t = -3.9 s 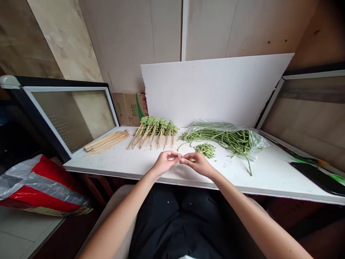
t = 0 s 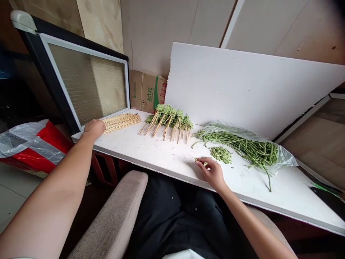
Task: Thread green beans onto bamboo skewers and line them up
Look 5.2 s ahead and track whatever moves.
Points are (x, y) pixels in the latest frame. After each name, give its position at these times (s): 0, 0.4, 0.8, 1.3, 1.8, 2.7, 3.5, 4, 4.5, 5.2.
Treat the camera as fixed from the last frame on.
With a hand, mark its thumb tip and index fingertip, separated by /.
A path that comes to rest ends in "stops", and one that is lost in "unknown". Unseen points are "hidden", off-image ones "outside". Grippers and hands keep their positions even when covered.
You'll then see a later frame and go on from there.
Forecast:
bamboo skewer: hidden (127, 107) (161, 124) (192, 148) (202, 148) (211, 141) (210, 143) stops
green bean piece: (197, 160) (205, 157) (205, 156) (219, 143) (218, 144) (252, 140) (255, 142) (255, 142) (251, 143) (252, 142)
left hand: (106, 128)/(103, 130) (113, 118)/(111, 119) (158, 131)/(154, 132) (184, 150)/(181, 151) (195, 155)/(190, 157) (188, 148)/(186, 146) (187, 147)/(185, 148) (186, 146)/(181, 150) stops
right hand: (197, 161)/(196, 161) (205, 158)/(201, 156) (206, 157)/(202, 157) (221, 144)/(215, 143) (221, 146)/(215, 144) (255, 141)/(246, 139) (257, 143)/(246, 141) (259, 144)/(249, 144) (254, 145)/(246, 146) (256, 143)/(247, 145)

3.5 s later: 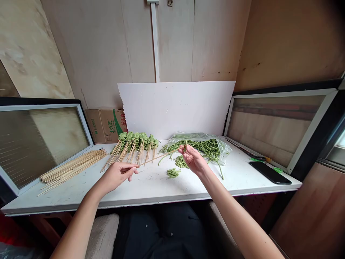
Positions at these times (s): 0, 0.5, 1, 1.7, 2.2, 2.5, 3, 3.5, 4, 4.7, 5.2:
bamboo skewer: (159, 157) (158, 158) (158, 158) (159, 158) (162, 156) (163, 157) (163, 157) (173, 154) (173, 154) (172, 157) (166, 161)
green bean piece: (186, 145) (185, 145) (184, 147) (184, 146) (190, 141) (190, 141) (188, 143) (179, 151) (178, 151) (172, 156) (166, 160)
left hand: (137, 169)/(139, 170) (136, 168)/(136, 173) (134, 168)/(135, 173) (137, 169)/(137, 175) (140, 167)/(142, 167) (140, 166)/(142, 169) (138, 168)/(142, 172) (149, 167)/(152, 174) (146, 168)/(148, 173) (143, 176)/(149, 179) (148, 169)/(150, 174)
right hand: (186, 146)/(183, 146) (186, 147)/(184, 148) (184, 149)/(183, 151) (184, 147)/(183, 149) (190, 142)/(189, 143) (190, 143)/(190, 144) (188, 145)/(189, 146) (178, 152)/(178, 153) (178, 152)/(178, 153) (172, 158)/(172, 160) (168, 160)/(167, 162)

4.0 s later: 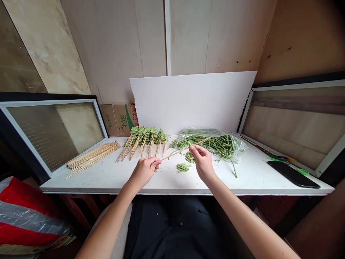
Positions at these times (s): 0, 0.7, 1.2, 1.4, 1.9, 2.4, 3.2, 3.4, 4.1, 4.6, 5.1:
bamboo skewer: (185, 149) (184, 152) (177, 156) (170, 152) (170, 152) (173, 151) stops
green bean piece: (191, 146) (184, 150) (178, 154) (170, 152) (171, 152) (171, 152) stops
green bean piece: hidden hidden hidden hidden (185, 167) (195, 148) (200, 142) stops
left hand: (159, 161)/(160, 166) (155, 169)/(161, 171) (160, 162)/(162, 167) (154, 158)/(157, 163) stops
right hand: (190, 147)/(190, 148) (184, 152)/(185, 155) (180, 155)/(179, 157) (185, 163)/(184, 165) (183, 166)/(184, 166) (195, 147)/(193, 147) (201, 142)/(198, 141) stops

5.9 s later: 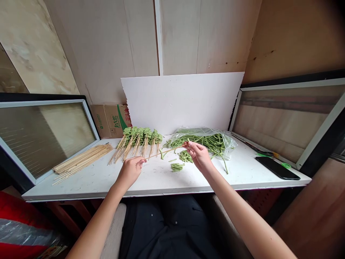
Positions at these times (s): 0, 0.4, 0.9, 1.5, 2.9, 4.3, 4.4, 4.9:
green bean piece: (161, 154) (163, 154) (169, 156) (169, 153) (162, 152) (164, 154) (164, 155) (161, 155)
green bean piece: (188, 142) (189, 142) (175, 151) (172, 152) (165, 151) (166, 153) (166, 153) (163, 154)
green bean piece: hidden hidden hidden hidden (182, 159) (193, 140) (193, 140) (190, 144)
left hand: (140, 162)/(146, 164) (142, 162)/(148, 164) (147, 163)/(152, 166) (152, 162)/(155, 168) (147, 159)/(150, 161) (148, 161)/(151, 162) (148, 161)/(151, 163) (142, 161)/(147, 162)
right hand: (189, 142)/(187, 143) (189, 142)/(187, 142) (179, 148)/(177, 150) (177, 151)/(172, 151) (180, 155)/(181, 155) (192, 143)/(190, 142) (192, 143)/(191, 142) (190, 146)/(189, 146)

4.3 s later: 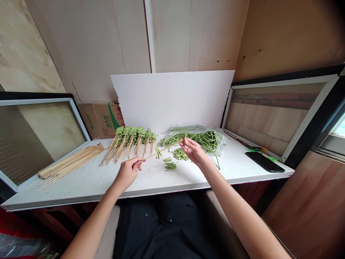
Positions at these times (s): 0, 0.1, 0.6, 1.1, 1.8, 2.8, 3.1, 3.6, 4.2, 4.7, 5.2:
green bean piece: (185, 137) (185, 138) (183, 142) (180, 143) (181, 139) (180, 140) (173, 147) (170, 149) (164, 154) (159, 152) (159, 152)
left hand: (141, 161)/(144, 162) (140, 161)/(144, 162) (135, 160)/(140, 162) (132, 160)/(137, 160) (132, 159)/(137, 159) (128, 163)/(137, 162) (135, 168)/(144, 167) (140, 170)/(145, 172) (143, 166)/(148, 171) (138, 162)/(142, 166) (137, 161)/(141, 164)
right hand: (184, 141)/(183, 140) (184, 141)/(183, 140) (182, 143)/(182, 144) (180, 144)/(179, 145) (181, 140)/(180, 141) (179, 142)/(179, 145) (172, 148)/(174, 150) (171, 151)/(173, 153) (165, 156)/(164, 154) (172, 157)/(168, 157) (173, 149)/(170, 148)

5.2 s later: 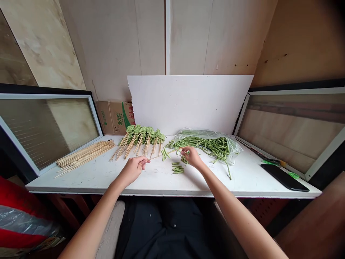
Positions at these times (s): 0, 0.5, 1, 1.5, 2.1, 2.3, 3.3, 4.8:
bamboo skewer: (164, 155) (164, 151) (168, 154) (169, 155) (161, 146) (162, 148) (164, 151) (166, 151)
green bean piece: (163, 155) (163, 151) (169, 153) (168, 153) (159, 147) (160, 148) (162, 151) (162, 152)
green bean piece: (165, 154) (164, 150) (170, 152) (170, 153) (161, 146) (162, 148) (164, 151) (164, 151)
green bean piece: (167, 153) (167, 149) (172, 151) (172, 151) (163, 145) (164, 147) (165, 150) (166, 151)
green bean piece: (184, 153) (186, 148) (187, 153) (188, 152) (193, 142) (194, 140) (189, 138) (191, 140)
right hand: (181, 152)/(179, 151) (185, 148)/(188, 150) (174, 154)/(185, 153) (177, 151)/(186, 153) (193, 140)/(188, 142) (192, 141)/(188, 140) (191, 141)/(187, 141) (191, 142)/(190, 142)

